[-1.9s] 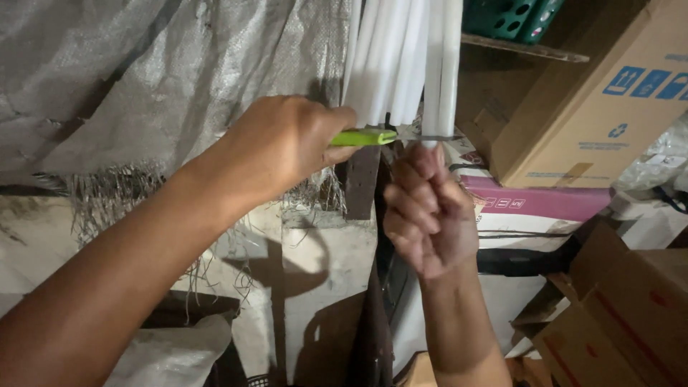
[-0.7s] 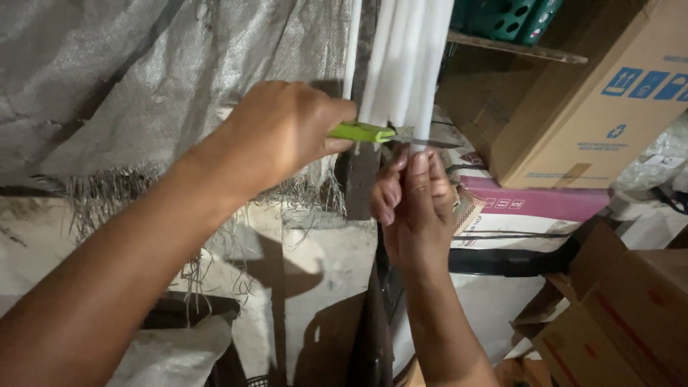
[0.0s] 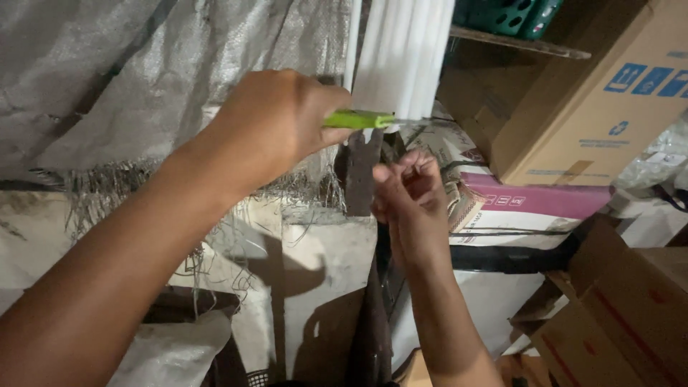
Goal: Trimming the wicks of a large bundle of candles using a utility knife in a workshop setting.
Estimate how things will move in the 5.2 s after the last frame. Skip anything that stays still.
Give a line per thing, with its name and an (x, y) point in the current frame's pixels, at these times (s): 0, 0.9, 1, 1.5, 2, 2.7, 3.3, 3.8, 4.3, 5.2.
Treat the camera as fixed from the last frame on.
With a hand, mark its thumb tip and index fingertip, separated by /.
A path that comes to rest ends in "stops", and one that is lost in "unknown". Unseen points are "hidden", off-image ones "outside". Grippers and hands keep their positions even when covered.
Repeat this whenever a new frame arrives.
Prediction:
green utility knife: (346, 119) (410, 136) (427, 102) (394, 55) (321, 32) (372, 82) (314, 130) (336, 131) (357, 124) (394, 55)
bundle of white candles: (400, 60) (400, 46) (405, 36) (407, 42) (406, 57) (378, 33) (398, 63) (398, 56) (405, 45) (409, 41)
left hand: (344, 139)/(329, 130) (407, 129)/(404, 100) (422, 103)/(412, 79) (405, 74)/(383, 85) (343, 88)/(309, 22) (390, 132)/(373, 100) (291, 122)/(279, 151) (304, 123)/(301, 155) (340, 129)/(321, 160) (396, 78)/(366, 61)
right hand: (377, 170)/(401, 172) (381, 144)/(389, 142) (380, 149)/(388, 148) (364, 147)/(373, 131) (390, 168)/(383, 190) (399, 37)/(381, 59) (424, 49)/(387, 102) (402, 151)/(383, 162) (314, 253)/(301, 248) (357, 216)/(364, 183)

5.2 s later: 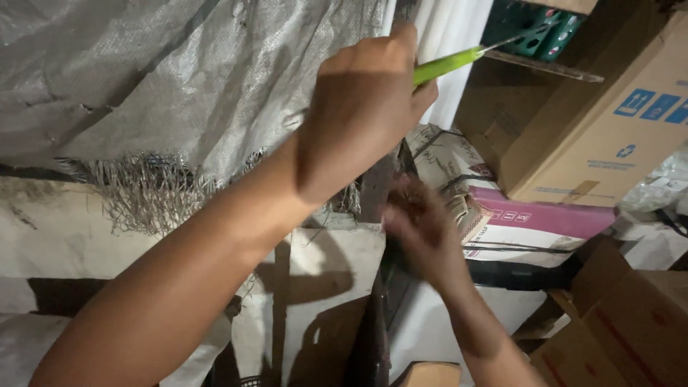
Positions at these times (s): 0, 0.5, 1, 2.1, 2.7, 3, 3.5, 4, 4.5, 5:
green utility knife: (435, 68) (358, 41) (423, 83) (362, 139) (387, 131) (373, 133) (302, 139) (361, 111) (432, 57) (452, 60)
bundle of white candles: (449, 56) (418, 58) (437, 25) (438, 67) (445, 64) (435, 62) (434, 62) (434, 62) (442, 59) (449, 55)
left hand: (435, 89)/(409, 72) (373, 90)/(355, 47) (434, 128)/(419, 87) (349, 141)/(336, 151) (353, 131)/(355, 152) (364, 139)/(358, 156) (322, 158)/(304, 155) (370, 126)/(354, 118) (453, 68)/(406, 28) (403, 59)/(410, 63)
right hand: (384, 218)/(392, 187) (389, 183)/(360, 151) (442, 67)/(424, 105) (433, 158)/(418, 163) (425, 161)/(408, 172) (419, 182)/(395, 199) (332, 320)/(331, 293) (349, 310)/(336, 290) (376, 141)/(375, 127) (360, 149)/(362, 154)

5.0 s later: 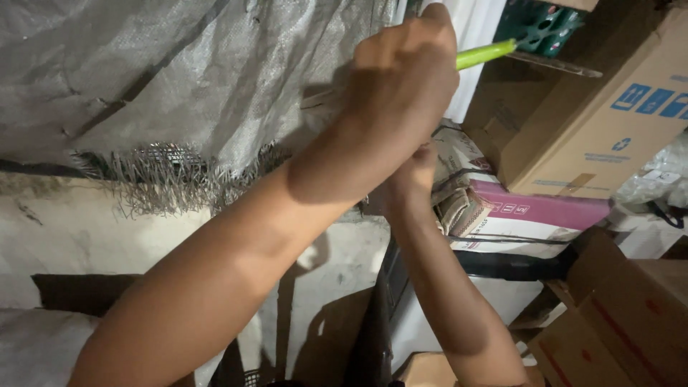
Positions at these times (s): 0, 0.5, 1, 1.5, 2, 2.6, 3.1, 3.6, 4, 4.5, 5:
green utility knife: (473, 57) (436, 24) (425, 51) (445, 76) (375, 134) (392, 130) (402, 133) (358, 134) (345, 76) outside outside
bundle of white candles: (469, 52) (473, 46) (466, 50) (460, 30) (458, 63) (461, 63) (462, 59) (461, 54) (461, 54) (466, 43) (471, 41)
left hand: (427, 56)/(432, 60) (439, 75)/(421, 26) (443, 100)/(422, 65) (458, 116)/(447, 77) (357, 134)/(350, 151) (371, 124)/(369, 148) (371, 131)/(386, 158) (361, 136)/(348, 144) (362, 89)/(353, 99) outside (452, 35)/outside
right hand: (379, 143)/(383, 146) (457, 146)/(408, 137) (514, 137)/(420, 137) (471, 36)/(448, 48) (478, 46)/(452, 76) (450, 151)/(429, 153) (443, 156)/(426, 165) (343, 297)/(332, 277) (378, 200)/(385, 166) (409, 121)/(400, 117) (427, 150)/(402, 157)

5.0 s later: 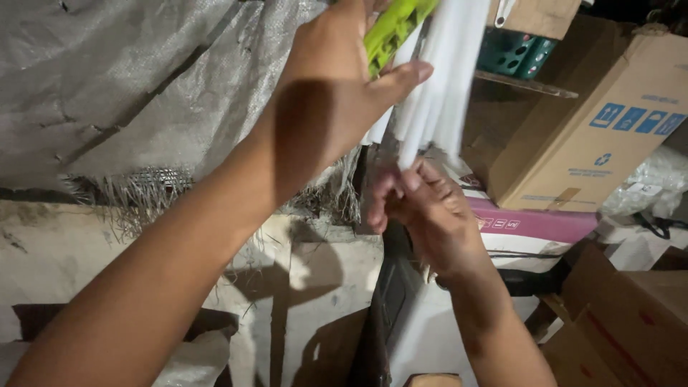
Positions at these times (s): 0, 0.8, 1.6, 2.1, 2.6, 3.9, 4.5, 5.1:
green utility knife: (393, 30) (443, 56) (397, 37) (419, 74) (361, 159) (387, 146) (371, 151) (366, 145)
bundle of white candles: (443, 75) (448, 85) (444, 80) (429, 69) (436, 89) (444, 84) (440, 83) (436, 81)
left hand: (426, 69)/(402, 35) (419, 74)/(427, 75) (419, 83)/(391, 40) (433, 123)/(412, 82) (350, 160)/(335, 188) (353, 150)/(361, 172) (363, 153)/(353, 177) (368, 151)/(369, 154)
right hand: (410, 175)/(386, 182) (341, 135)/(335, 125) (397, 163)/(362, 163) (439, 55)/(413, 58) (454, 55)/(436, 87) (428, 164)/(410, 174) (423, 165)/(404, 168) (420, 169)/(408, 173)

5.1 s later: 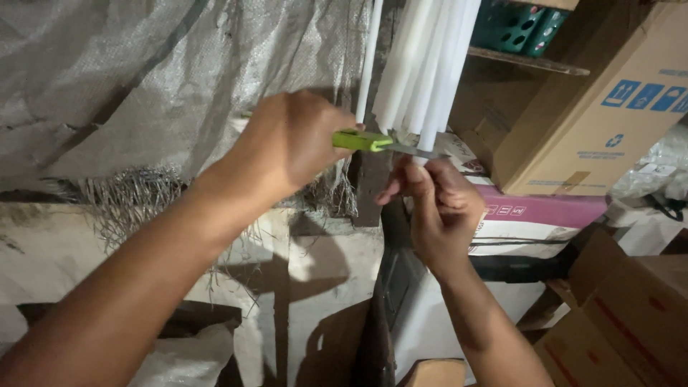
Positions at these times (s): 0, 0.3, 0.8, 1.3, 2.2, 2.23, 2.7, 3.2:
green utility knife: (353, 141) (355, 140) (357, 142) (333, 149) (331, 72) (340, 63) (385, 42) (348, 170)
bundle of white candles: (426, 67) (434, 70) (420, 80) (420, 61) (420, 61) (420, 61) (418, 63) (415, 87)
left hand: (355, 148)/(356, 150) (355, 153)/(348, 157) (359, 148)/(343, 163) (337, 154)/(322, 166) (353, 87)/(343, 82) (366, 80)/(348, 68) (417, 81)/(408, 77) (340, 169)/(325, 191)
right hand: (411, 169)/(398, 173) (421, 170)/(404, 175) (424, 167)/(412, 188) (294, 311)/(301, 316) (450, 144)/(453, 151) (448, 130)/(449, 136) (411, 95)/(412, 96) (442, 112)/(430, 127)

